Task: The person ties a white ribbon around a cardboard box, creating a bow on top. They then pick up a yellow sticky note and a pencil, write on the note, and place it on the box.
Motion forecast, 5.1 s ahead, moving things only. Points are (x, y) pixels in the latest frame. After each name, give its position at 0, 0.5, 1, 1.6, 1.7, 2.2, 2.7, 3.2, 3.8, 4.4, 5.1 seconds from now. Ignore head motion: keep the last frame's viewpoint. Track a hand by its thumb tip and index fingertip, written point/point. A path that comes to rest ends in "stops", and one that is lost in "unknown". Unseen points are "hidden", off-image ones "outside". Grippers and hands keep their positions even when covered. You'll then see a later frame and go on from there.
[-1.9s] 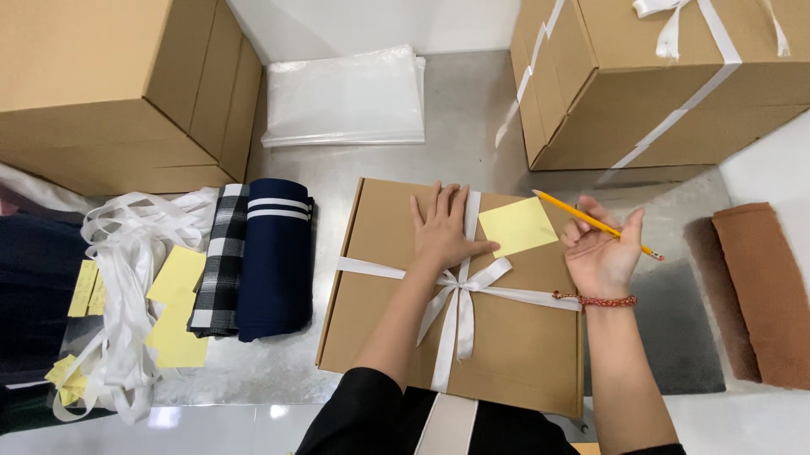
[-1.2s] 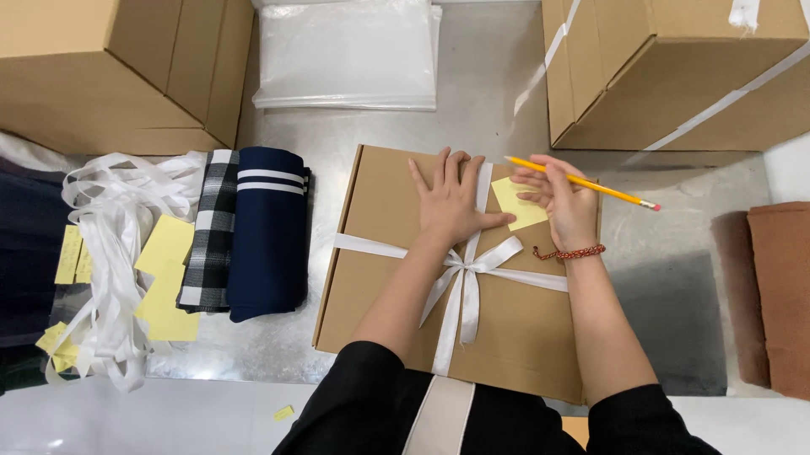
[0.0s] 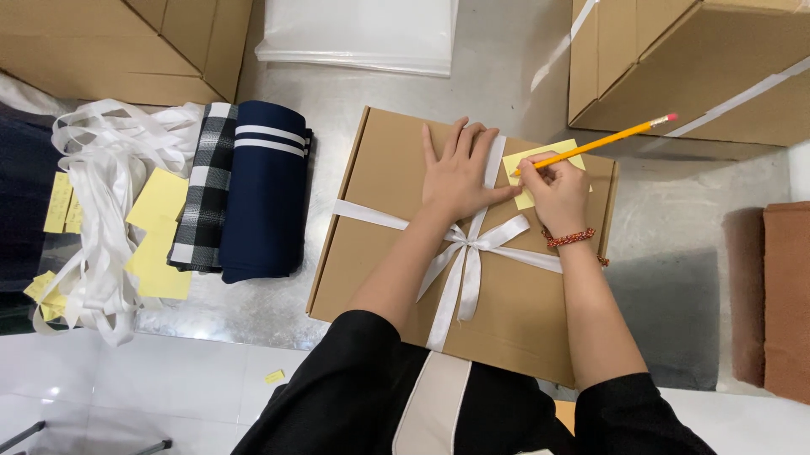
yellow pencil: (594, 145) (599, 149) (602, 145) (605, 146) (606, 146) (621, 141) (617, 145) (620, 146) (623, 142) (631, 147) (645, 167)
right hand: (525, 161)/(521, 163) (528, 160)/(525, 162) (531, 159)/(529, 163) (534, 157)/(532, 160) (536, 158)/(533, 160) (546, 155)/(541, 159) (544, 156)/(539, 160) (548, 155)/(543, 157) (549, 156)/(545, 161) (555, 154)/(552, 156) (572, 144)/(569, 138)

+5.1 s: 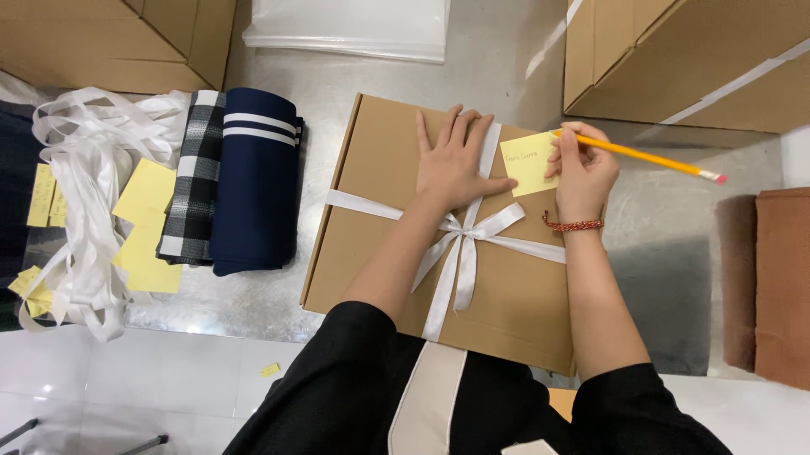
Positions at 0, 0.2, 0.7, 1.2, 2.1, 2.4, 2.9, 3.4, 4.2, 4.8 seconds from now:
yellow pencil: (639, 155) (599, 179) (601, 149) (604, 147) (650, 161) (649, 162) (604, 154) (641, 174) (640, 139) (647, 152)
left hand: (513, 184)/(491, 119) (513, 182)/(491, 119) (512, 183)/(490, 118) (511, 182)/(491, 119) (513, 182)/(493, 120) (514, 179)/(493, 120) (512, 176)/(502, 125) (509, 173)/(505, 127) (503, 165)/(501, 127) (504, 162)/(497, 126)
right hand: (567, 132)/(564, 126) (540, 147)/(541, 134) (527, 163)/(525, 160) (531, 163)/(527, 158) (607, 138)/(603, 134) (581, 141)/(583, 132) (531, 154)/(532, 147) (580, 143)/(580, 135) (566, 143)/(562, 139) (607, 133)/(605, 128)

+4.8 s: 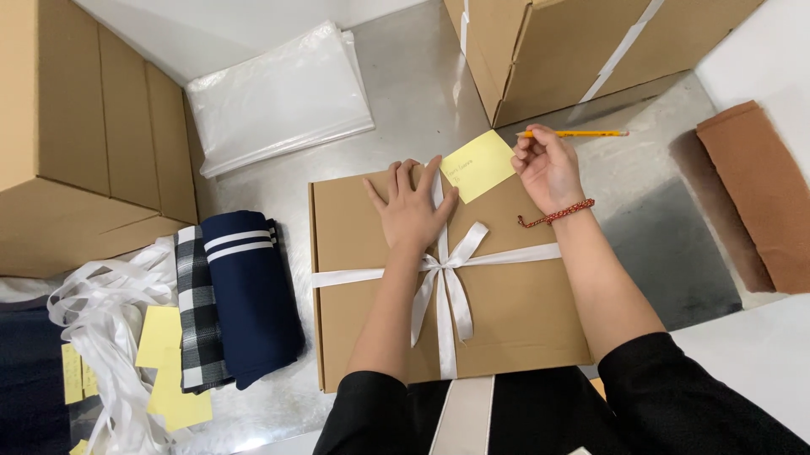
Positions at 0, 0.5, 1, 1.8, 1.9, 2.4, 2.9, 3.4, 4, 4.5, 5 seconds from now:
yellow pencil: (572, 133) (535, 156) (539, 139) (535, 141) (543, 139) (550, 143) (546, 138) (540, 139) stops
right hand: (533, 130)/(529, 127) (471, 165)/(472, 151) (481, 168)/(478, 166) (477, 166)/(473, 163) (482, 161)/(477, 156) (484, 163)/(482, 158) (484, 163)/(478, 159) (485, 170)/(477, 165) stops

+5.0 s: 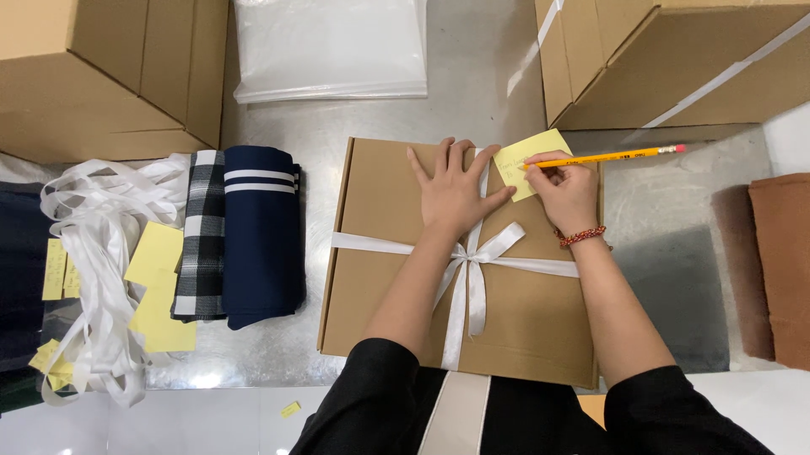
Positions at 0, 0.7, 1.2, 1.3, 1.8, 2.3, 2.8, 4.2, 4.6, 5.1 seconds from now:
yellow pencil: (602, 157) (605, 156) (608, 153) (608, 153) (613, 152) (615, 154) (621, 151) (616, 182) stops
yellow sticky note: (533, 164) (533, 164) (533, 164) (533, 164) (533, 164) (533, 164) (533, 164) (444, 156) (433, 180) (448, 204)
left hand: (508, 188)/(497, 149) (507, 189)/(495, 149) (507, 188)/(494, 149) (506, 187)/(493, 148) (507, 188)/(494, 150) (507, 186)/(494, 148) (507, 187)/(495, 148) (415, 186)/(404, 144) (405, 210)/(394, 164) (415, 235)/(412, 188)
right hand: (532, 169)/(526, 163) (535, 168)/(529, 162) (539, 166)/(533, 161) (539, 166)/(533, 161) (543, 167)/(537, 161) (540, 167)/(537, 159) (548, 167)/(543, 160) (560, 151)/(557, 143) (557, 153)/(553, 145) (556, 155)/(550, 146)

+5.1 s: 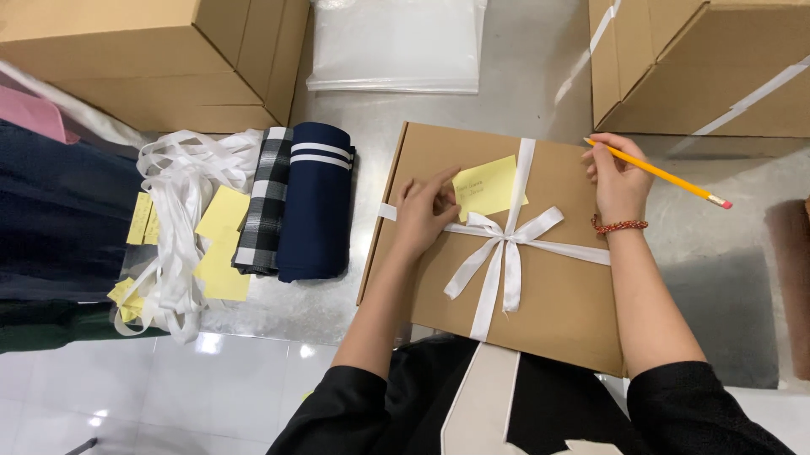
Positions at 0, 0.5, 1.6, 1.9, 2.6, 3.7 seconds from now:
yellow pencil: (658, 172) (578, 184) (543, 171) (539, 166) (428, 179) hidden
yellow sticky note: (489, 188) (494, 188) (501, 189) (499, 187) (506, 187) (506, 187)
left hand: (455, 214)/(457, 169) (465, 209)/(461, 159) (473, 213)/(481, 162) (472, 207)/(476, 151) (419, 219)/(415, 212) (251, 221)/(230, 195)
right hand: (598, 147)/(592, 139) (558, 143)/(548, 133) (520, 158)/(555, 134) (517, 157)/(549, 131) (429, 193)/(420, 140) (449, 245)/(445, 238)

